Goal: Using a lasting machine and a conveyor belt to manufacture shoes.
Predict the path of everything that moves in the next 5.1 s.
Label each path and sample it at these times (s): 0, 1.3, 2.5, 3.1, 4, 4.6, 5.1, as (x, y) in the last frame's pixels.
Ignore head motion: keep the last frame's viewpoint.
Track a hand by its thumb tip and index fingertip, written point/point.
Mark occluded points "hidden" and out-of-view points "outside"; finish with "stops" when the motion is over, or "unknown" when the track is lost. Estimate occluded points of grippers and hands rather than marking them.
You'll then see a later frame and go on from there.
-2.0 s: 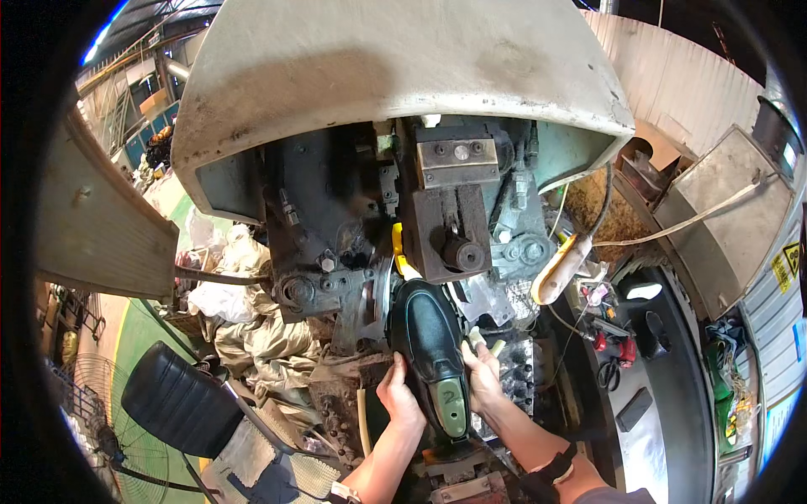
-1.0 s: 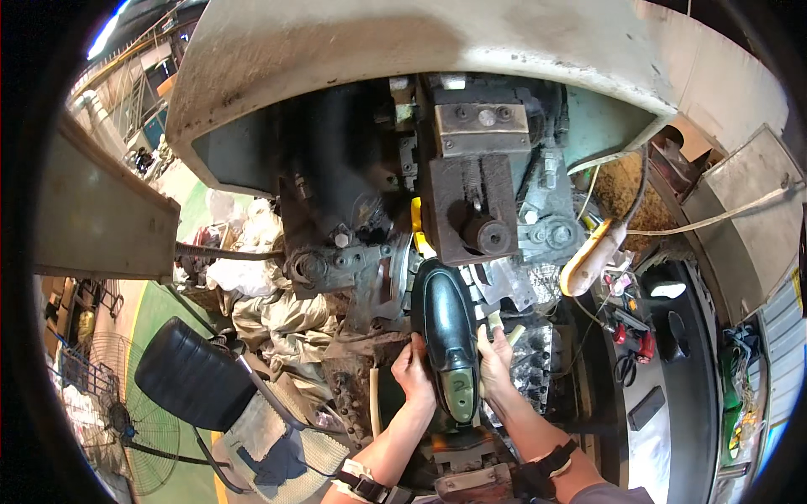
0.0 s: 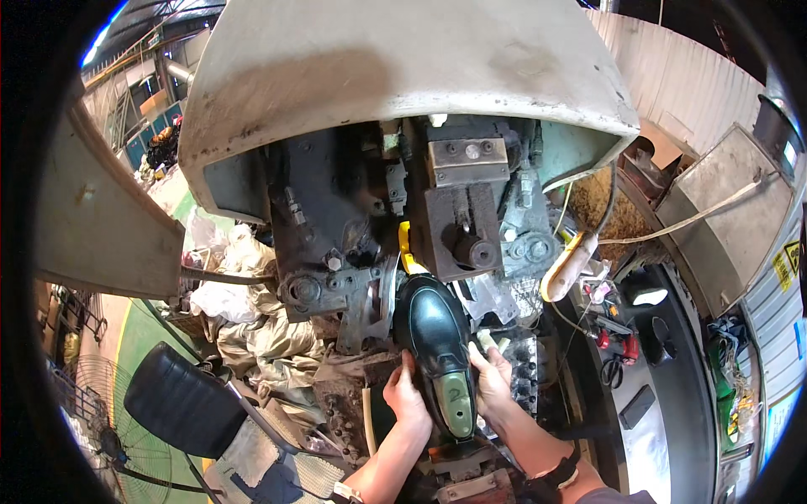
black leather shoe on green last: (439, 350) (438, 373) (438, 373) (438, 373) (438, 373) (438, 373) (453, 376)
black leather shoe on last with white insole: hidden hidden (441, 483) (683, 491) hidden hidden hidden
left hand: (403, 352)/(416, 363) (470, 473)/(473, 454) (350, 488)/(331, 434) (572, 486)/(568, 475) (651, 493)/(667, 472) outside/(594, 500) (451, 487)/(448, 478)
right hand: (472, 346)/(477, 335) (502, 360)/(504, 350) (559, 484)/(551, 456) (701, 500)/(716, 495) (632, 450)/(598, 460) (535, 464)/(465, 476) (435, 415)/(481, 348)

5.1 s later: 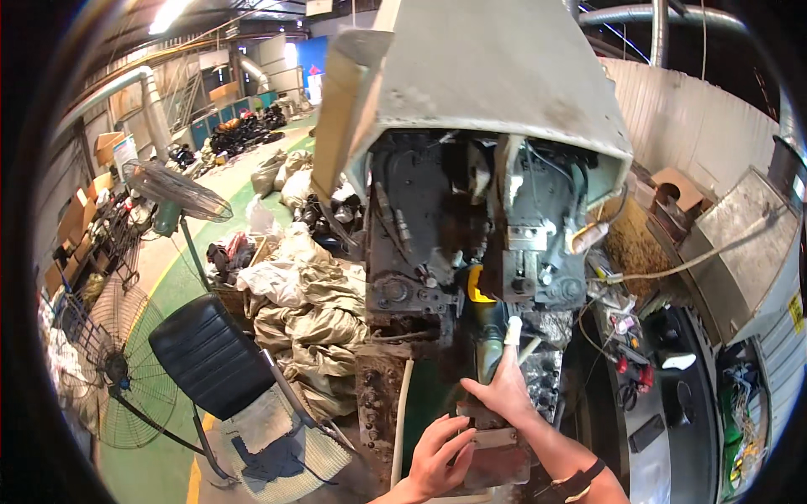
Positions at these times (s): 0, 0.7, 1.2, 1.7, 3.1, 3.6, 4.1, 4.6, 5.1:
black leather shoe on green last: (492, 343) (578, 443) outside hidden hidden hidden hidden hidden hidden
black leather shoe upper: (681, 402) (681, 402) (681, 402) (681, 402) outside outside (679, 503) (632, 495) (623, 498)
green shoe last with white insole: (677, 362) (677, 362) (677, 362) (677, 362) (698, 417) (692, 472) (707, 462) (707, 462) (686, 497)
left hand: (471, 446)/(473, 431) (572, 415)/(565, 390) (614, 491)/(622, 449) (643, 467)/(657, 441) (671, 424)/(683, 425) outside (678, 495)/(670, 499) (663, 469)/(656, 471) (656, 467)/(645, 467)
right hand: (468, 383)/(516, 330) outside/(597, 457) outside outside outside outside outside outside outside

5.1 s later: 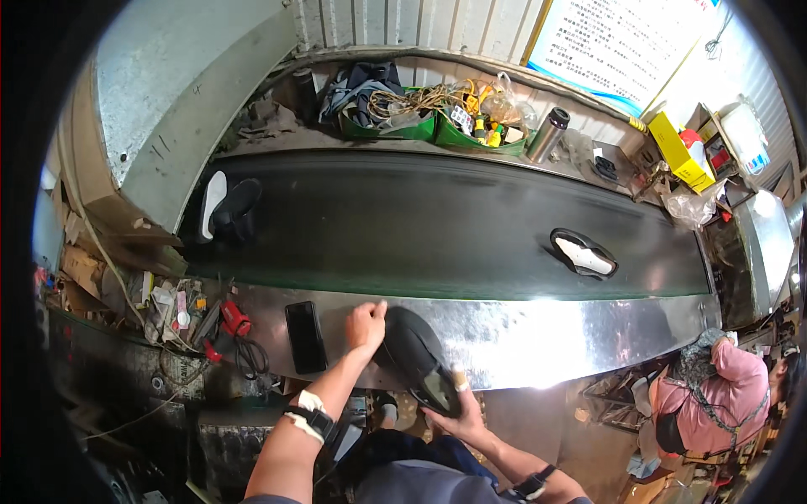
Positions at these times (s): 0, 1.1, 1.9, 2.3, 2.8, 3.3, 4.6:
black leather shoe upper: (414, 353) (303, 490) outside outside outside outside outside
green shoe last with white insole: (435, 387) outside hidden hidden hidden hidden outside
left hand: (385, 302)/(379, 314) (256, 445)/(251, 447) outside outside stops
right hand: (429, 410)/(456, 369) (329, 454)/(322, 433) outside outside/(182, 503) outside/(184, 498) outside (450, 392)/(446, 372)

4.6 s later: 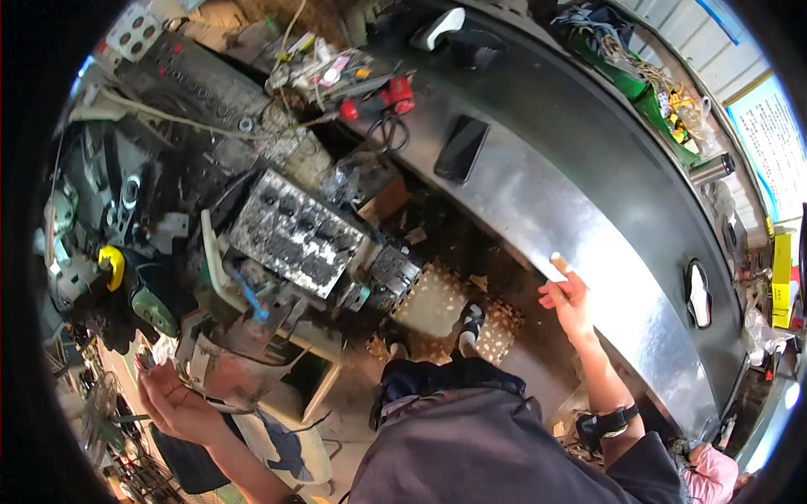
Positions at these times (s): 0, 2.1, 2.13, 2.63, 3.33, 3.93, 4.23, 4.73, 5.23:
black leather shoe upper: (145, 287) (145, 287) (145, 287) (145, 287) (145, 287) (145, 287) (145, 287) (145, 287) (185, 337)
black leather shoe upper: (477, 48) (605, 232) (606, 234) (618, 243) (540, 228) (542, 261) (531, 267) (324, 259) (217, 277)
green shoe last with white insole: (441, 28) (532, 92) (541, 99) (576, 195) (556, 262) (560, 307) (549, 319) (359, 342) (228, 343)
left hand: (145, 386)/(143, 368) (499, 109)/(523, 101) (509, 123)/(533, 116) (569, 263)/(572, 260) (557, 175)/(546, 175) (555, 218)/(536, 206) (537, 202)/(517, 196) (206, 218)/(189, 234) (201, 339)/(172, 325)
right hand: (551, 284)/(556, 266) (625, 280)/(615, 264) (627, 281)/(614, 265) (636, 295)/(630, 283) (529, 281)/(577, 266) (533, 325)/(568, 295) (566, 270)/(565, 258) (339, 247)/(343, 208) (188, 275)/(210, 244)

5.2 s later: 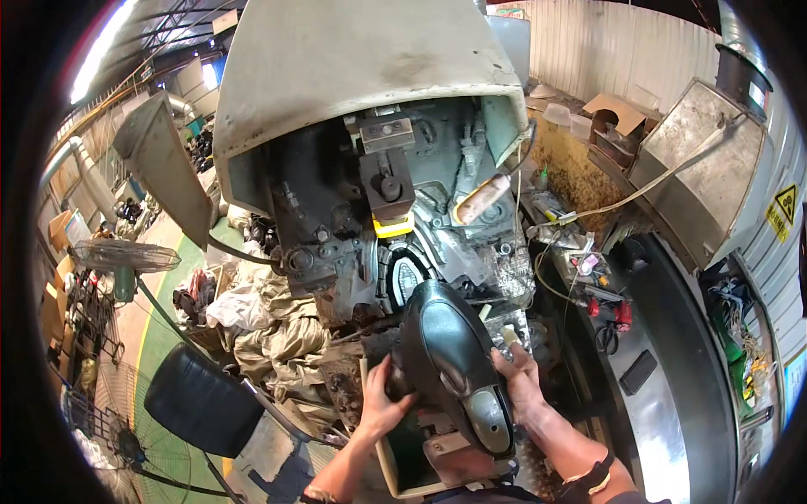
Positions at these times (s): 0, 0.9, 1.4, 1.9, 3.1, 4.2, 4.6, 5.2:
black leather shoe upper: (401, 375) hidden hidden hidden (443, 433) hidden hidden hidden
black leather shoe upper: (450, 353) (415, 301) (417, 311) (416, 299) (422, 314) (422, 314) (422, 314) (431, 315)
green shoe last with white insole: (487, 418) (440, 363) (439, 373) (445, 366) (437, 353) stops
left hand: (411, 387)/(384, 352) (394, 324)/(403, 326) (395, 327)/(406, 326) (438, 377)/(440, 376) (346, 392)/(360, 338) (586, 440)/(576, 432) (574, 446)/(567, 429) (289, 380)/(246, 349)
right hand: (495, 352)/(500, 338) (453, 307)/(458, 303) (449, 305)/(458, 300) (460, 316)/(453, 318) (518, 489)/(472, 454) (711, 447)/(708, 446) unknown

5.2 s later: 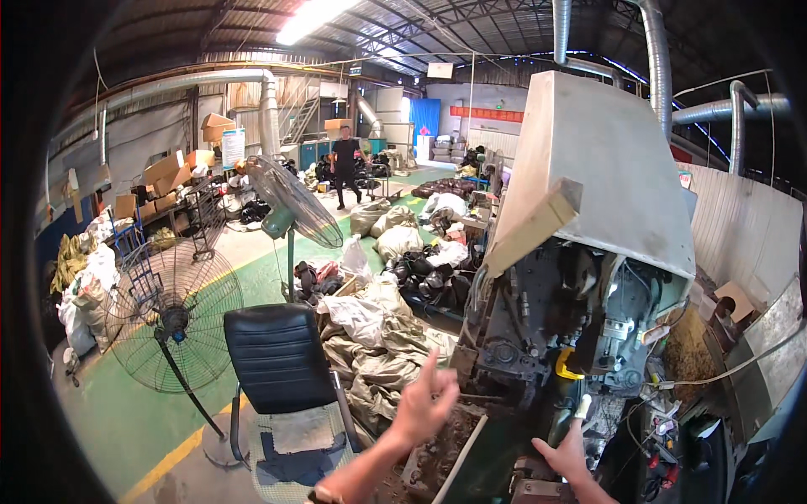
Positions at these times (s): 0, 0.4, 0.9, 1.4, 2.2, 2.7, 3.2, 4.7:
black leather shoe upper: (564, 403) (564, 402) (566, 399) (545, 438) outside hidden hidden hidden
green shoe last with white insole: (559, 428) (559, 428) (561, 425) (569, 459) outside hidden hidden hidden
left hand: (459, 391)/(438, 351) (451, 272)/(429, 231) (472, 249)/(456, 206) (498, 424)/(502, 421) (605, 472)/(610, 483) (529, 473)/(528, 448) (465, 345)/(446, 299) (392, 366)/(380, 324)
right hand: (540, 445)/(583, 414) (536, 442)/(582, 411) (537, 440)/(585, 406) (550, 479)/(579, 445) outside unknown

